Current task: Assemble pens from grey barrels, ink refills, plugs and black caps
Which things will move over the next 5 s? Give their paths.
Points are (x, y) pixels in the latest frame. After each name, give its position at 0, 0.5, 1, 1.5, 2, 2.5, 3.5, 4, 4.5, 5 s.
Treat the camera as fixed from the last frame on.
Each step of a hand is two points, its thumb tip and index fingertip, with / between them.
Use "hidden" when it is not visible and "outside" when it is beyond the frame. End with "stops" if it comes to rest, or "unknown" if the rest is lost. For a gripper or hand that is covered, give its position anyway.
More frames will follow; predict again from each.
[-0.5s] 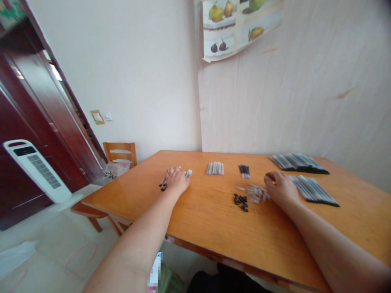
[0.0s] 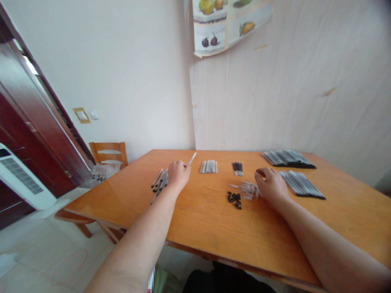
grey pen barrel: (189, 164) (215, 166) (228, 172) (236, 176) (233, 170) (229, 170) (224, 170) stops
clear pen cap: (194, 155) (219, 154) (237, 161) (248, 171) (250, 171) (244, 174) (236, 180) stops
small black end plug: hidden (210, 178) (219, 184) (218, 177) (217, 170) (213, 167) (212, 159) (209, 158) stops
left hand: (189, 167)/(188, 170) (216, 168)/(217, 166) (228, 175)/(230, 174) (233, 182)/(235, 176) (215, 164)/(221, 165) (222, 168)/(221, 165) (228, 169)/(227, 172) (227, 166)/(225, 170) stops
right hand: (258, 174)/(257, 173) (251, 175)/(249, 176) (249, 175)/(246, 176) (250, 169)/(249, 179) (253, 170)/(250, 175) (248, 174)/(245, 180) (236, 181)/(238, 189) (238, 181)/(238, 186) stops

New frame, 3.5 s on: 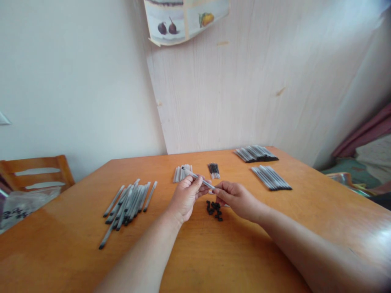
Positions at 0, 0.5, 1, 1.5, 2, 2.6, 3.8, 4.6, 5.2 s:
grey pen barrel: (199, 179) (198, 178) (197, 178) (196, 179) (197, 177) (193, 177) (195, 179) (175, 174) (173, 174)
clear pen cap: (213, 189) (213, 187) (213, 186) (211, 187) (211, 184) (209, 188) (210, 188) (224, 175) (227, 183)
small black end plug: (183, 168) (180, 167) (179, 168) (179, 168) (179, 166) (175, 166) (178, 167) (160, 169) (158, 169)
left hand: (203, 177)/(203, 180) (202, 174)/(201, 179) (201, 174)/(200, 178) (200, 174)/(199, 177) (199, 174)/(200, 176) (197, 173)/(195, 176) (200, 173)/(200, 179) (182, 168)/(182, 174) (178, 168)/(180, 174)

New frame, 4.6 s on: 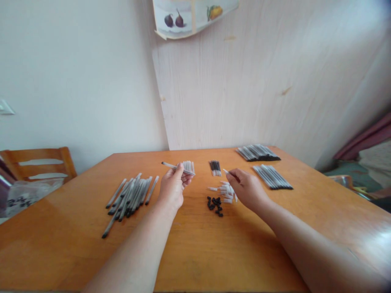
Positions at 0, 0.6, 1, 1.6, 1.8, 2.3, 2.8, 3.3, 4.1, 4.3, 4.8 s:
grey pen barrel: (178, 168) (175, 169) (175, 170) (176, 169) (185, 171) (202, 181) (211, 173) (203, 175) stops
clear pen cap: (226, 172) (228, 180) (228, 182) hidden hidden hidden hidden hidden hidden hidden hidden
small black end plug: (162, 163) (160, 163) (161, 164) (163, 162) (172, 162) (196, 170) (225, 180) (217, 182) stops
left hand: (185, 163)/(185, 169) (181, 163)/(182, 169) (181, 163)/(182, 169) (183, 164)/(185, 169) (192, 167)/(192, 171) (211, 183)/(210, 180) (208, 178)/(203, 172) (207, 174)/(208, 177) stops
right hand: (229, 175)/(229, 181) (233, 181)/(233, 186) (235, 181)/(231, 184) (219, 194)/(214, 193) (221, 189)/(218, 188) (222, 180)/(222, 185) (225, 174)/(226, 185) (221, 178)/(217, 188) (218, 180)/(217, 190) (215, 184)/(218, 189) (215, 184)/(218, 188)

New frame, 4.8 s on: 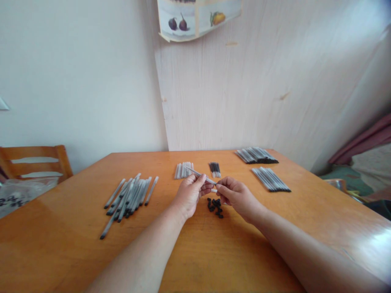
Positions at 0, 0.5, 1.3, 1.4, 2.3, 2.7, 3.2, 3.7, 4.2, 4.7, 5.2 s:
grey pen barrel: (203, 177) (203, 178) (202, 177) (202, 177) (197, 176) (191, 174) (192, 174) (199, 177) (189, 173) (174, 170) (176, 169)
small black end plug: (216, 185) (216, 185) (215, 185) (215, 186) (216, 185) (214, 200) (214, 202) hidden hidden hidden hidden
black ink refill: hidden hidden hidden hidden hidden hidden hidden hidden (205, 182) (214, 177) (221, 168)
left hand: (207, 175)/(206, 179) (207, 176)/(207, 180) (207, 176)/(207, 180) (207, 176)/(207, 180) (201, 174)/(201, 178) (195, 172)/(197, 175) (196, 172)/(197, 176) (204, 176)/(204, 180) (194, 172)/(194, 174) (181, 171)/(182, 174) (186, 176)/(180, 172)
right hand: (216, 185)/(218, 189) (215, 187)/(218, 189) (216, 187)/(218, 189) (215, 188)/(217, 189) (217, 188)/(218, 189) (217, 201)/(215, 202) (217, 202)/(215, 203) (216, 189)/(216, 191) (222, 191)/(221, 194) (230, 187)/(231, 191) (230, 174)/(231, 177)

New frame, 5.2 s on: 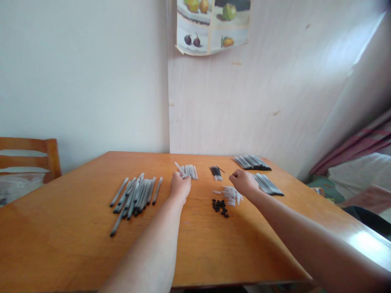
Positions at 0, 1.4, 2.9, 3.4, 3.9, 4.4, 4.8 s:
grey pen with black end: (158, 190) (158, 190) (158, 190) (158, 190) (156, 194) (160, 188) (170, 183)
clear pen cap: (161, 180) (161, 180) (161, 180) hidden hidden hidden (174, 175)

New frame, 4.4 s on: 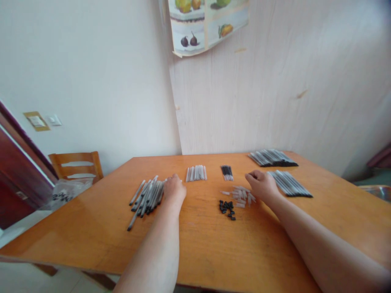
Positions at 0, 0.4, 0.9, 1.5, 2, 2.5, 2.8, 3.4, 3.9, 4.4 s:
grey pen with black end: (170, 189) (178, 184) (205, 193) (212, 193) (214, 195) (212, 196) (208, 195) (205, 191) (204, 188) (206, 184)
clear pen cap: hidden (183, 175) (214, 180) (225, 183) (225, 183) (225, 182) (247, 165) (233, 186) (230, 191) (229, 192)
left hand: (177, 184)/(177, 180) (181, 178)/(181, 175) (213, 182)/(210, 178) (226, 188)/(222, 191) (224, 187)/(222, 193) (223, 186)/(223, 193) (218, 183)/(219, 190) (208, 183)/(209, 180) (206, 179)/(206, 176) (205, 177)/(205, 175)
right hand: (247, 176)/(248, 181) (246, 174)/(247, 180) (225, 179)/(226, 187) (226, 178)/(228, 185) (227, 177)/(228, 184) (228, 176)/(229, 183) (252, 162)/(252, 166) (236, 189)/(234, 189) (233, 194)/(232, 193) (228, 190)/(229, 196)

